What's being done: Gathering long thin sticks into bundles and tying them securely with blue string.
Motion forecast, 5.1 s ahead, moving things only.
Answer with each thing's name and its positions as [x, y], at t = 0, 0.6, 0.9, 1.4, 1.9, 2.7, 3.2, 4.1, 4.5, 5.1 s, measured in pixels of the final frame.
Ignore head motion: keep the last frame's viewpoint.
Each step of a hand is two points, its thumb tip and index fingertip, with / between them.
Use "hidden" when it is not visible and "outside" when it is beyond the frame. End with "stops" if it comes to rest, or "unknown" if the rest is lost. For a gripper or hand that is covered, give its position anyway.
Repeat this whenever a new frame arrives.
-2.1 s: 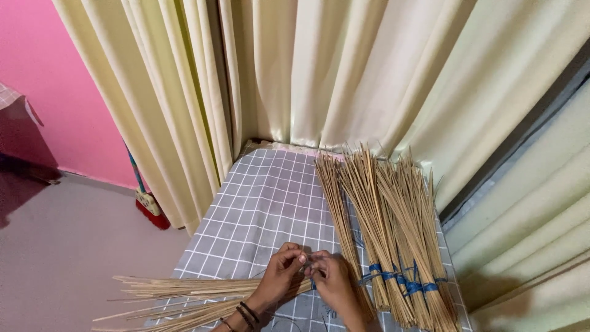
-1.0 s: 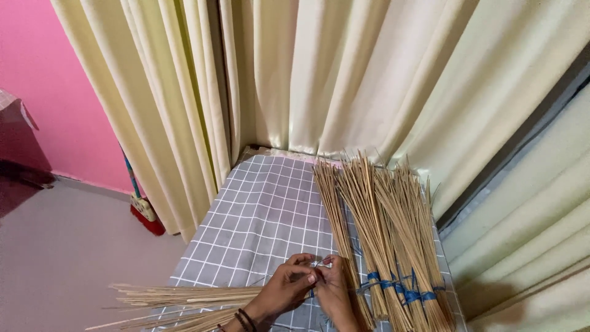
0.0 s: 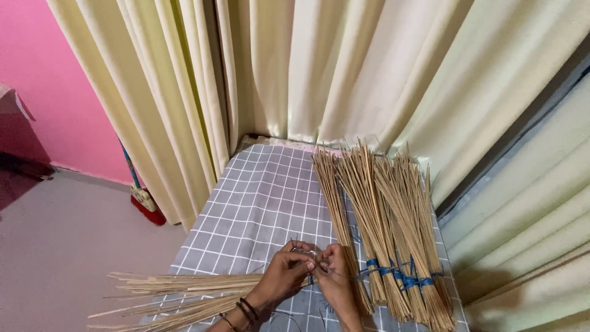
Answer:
left hand: [315, 265]/[320, 262] [312, 262]/[316, 263] [311, 261]/[316, 260] [308, 259]/[313, 258] [307, 257]/[311, 255] [311, 265]/[318, 255] [309, 265]/[316, 263] [308, 264]/[305, 266] [306, 264]/[299, 269] [308, 265]/[298, 270]
right hand: [309, 263]/[323, 259] [311, 270]/[317, 261] [308, 270]/[308, 262] [302, 269]/[300, 260] [302, 263]/[299, 264] [310, 261]/[308, 258] [311, 261]/[308, 260] [333, 267]/[329, 251] [311, 276]/[307, 259] [313, 272]/[311, 272]

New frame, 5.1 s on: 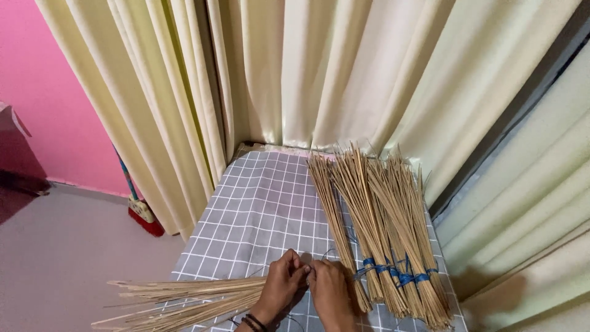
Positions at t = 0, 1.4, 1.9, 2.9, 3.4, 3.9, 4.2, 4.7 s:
left hand: [306, 266]/[296, 271] [303, 265]/[289, 274] [302, 265]/[286, 270] [301, 261]/[281, 267] [302, 261]/[282, 268] [301, 262]/[283, 268] [297, 262]/[287, 268] [300, 275]/[311, 258]
right hand: [311, 273]/[310, 273] [312, 272]/[310, 280] [307, 280]/[306, 282] [303, 271]/[306, 273] [314, 273]/[310, 275] [325, 269]/[321, 274] [329, 287]/[326, 297] [318, 295]/[330, 312]

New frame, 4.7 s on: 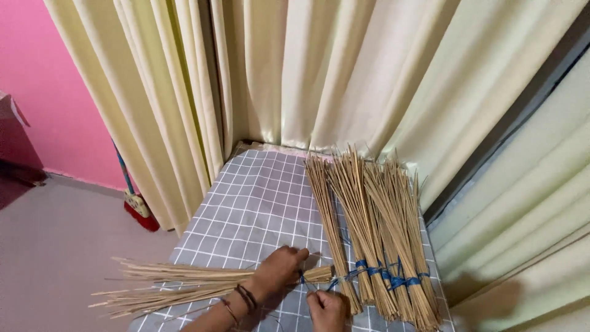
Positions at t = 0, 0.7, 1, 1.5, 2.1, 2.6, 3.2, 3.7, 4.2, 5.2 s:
bundle of thin sticks: [217, 283] [214, 281] [216, 279] [215, 282] [216, 282] [218, 283] [218, 282] [226, 257] [237, 222] [336, 170]
blue tying string: [302, 278] [303, 277] [303, 277] [303, 279] [304, 279] [301, 276] [304, 274] [321, 273] hidden hidden
left hand: [292, 274]/[304, 257] [310, 260]/[294, 268] [307, 261]/[289, 266] [308, 258]/[289, 263] [313, 253]/[295, 264] [284, 273]/[281, 249] [270, 282]/[265, 266] [281, 273]/[269, 264] [278, 258]/[283, 225] [275, 277]/[275, 280]
right hand: [310, 294]/[320, 312] [300, 295]/[306, 313] [302, 294]/[310, 314] [306, 306]/[308, 324] [305, 308]/[309, 324] [322, 288]/[324, 280] [312, 283]/[307, 272] [318, 286]/[316, 260] [308, 269]/[308, 245] [352, 247]/[353, 242]

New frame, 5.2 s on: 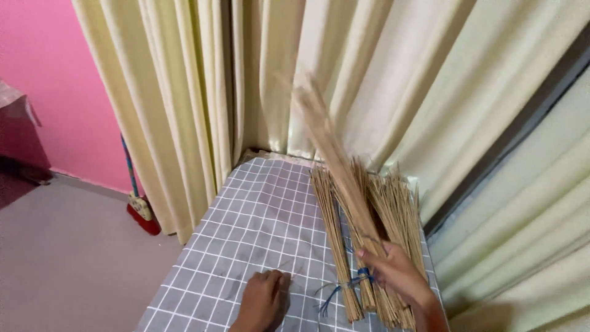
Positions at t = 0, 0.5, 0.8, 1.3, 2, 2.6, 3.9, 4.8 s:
bundle of thin sticks: [343, 180] [363, 211] [347, 231] [343, 236] stops
left hand: [281, 281]/[280, 284] [292, 299]/[289, 290] [289, 298]/[288, 290] [286, 295]/[286, 281] [277, 289]/[286, 270] [284, 296]/[291, 284] [308, 314]/[319, 314] outside
right hand: [358, 254]/[358, 249] [359, 246]/[362, 248] [344, 259]/[356, 260] [336, 270]/[358, 257] outside outside outside outside

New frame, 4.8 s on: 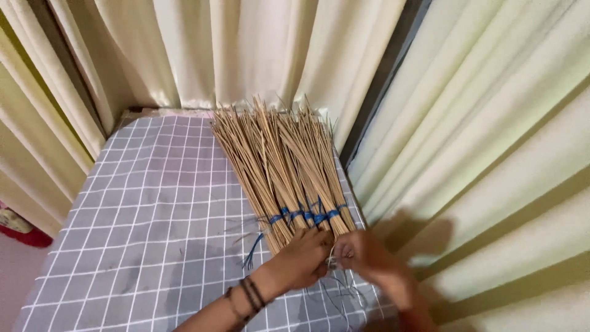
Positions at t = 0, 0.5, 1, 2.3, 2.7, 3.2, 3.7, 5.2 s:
bundle of thin sticks: [254, 184] [254, 184] [254, 184] [249, 180] [238, 166] [278, 129] [291, 77] [157, 151]
blue tying string: [275, 219] [275, 219] [275, 219] [269, 214] [258, 216] [289, 201] [298, 178] [189, 222]
loose string scraps: [337, 277] [323, 276] [321, 277] hidden hidden hidden hidden hidden
left hand: [324, 272]/[326, 265] [274, 246]/[282, 234] [229, 215]/[236, 211] [226, 214]/[235, 212] [223, 210]/[238, 205] [231, 214]/[232, 207] [249, 219]/[255, 205] [173, 178]/[182, 194]
right hand: [336, 263]/[338, 266] [344, 279]/[342, 265] [314, 226]/[326, 240] [270, 225]/[281, 221] [251, 228]/[266, 211] [278, 210]/[298, 197] [283, 184]/[302, 169] [183, 236]/[202, 212]

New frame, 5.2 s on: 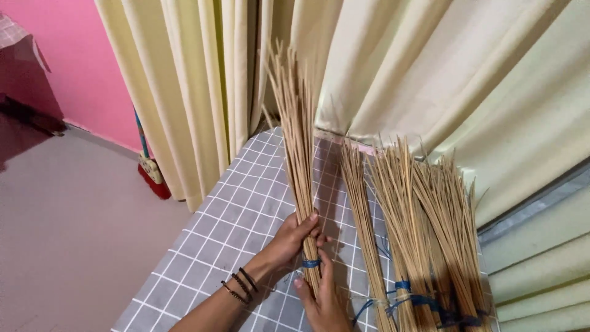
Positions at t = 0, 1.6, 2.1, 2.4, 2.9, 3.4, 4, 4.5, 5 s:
bundle of thin sticks: [301, 175] [299, 186] [279, 183] [289, 183] [290, 182] [311, 185] [309, 191] [283, 192] [280, 182]
blue tying string: [311, 263] [292, 262] [297, 251] [292, 254] [291, 257] [301, 273] [294, 276] [301, 264] [304, 261]
left hand: [317, 215]/[317, 233] [301, 206]/[300, 219] [288, 197]/[293, 208] [294, 198]/[294, 212] [297, 200]/[297, 215] [318, 221]/[311, 238] [300, 211]/[308, 228] [287, 203]/[298, 215] [294, 204]/[299, 215]
right hand: [301, 276]/[318, 251] [311, 289]/[333, 308] unknown

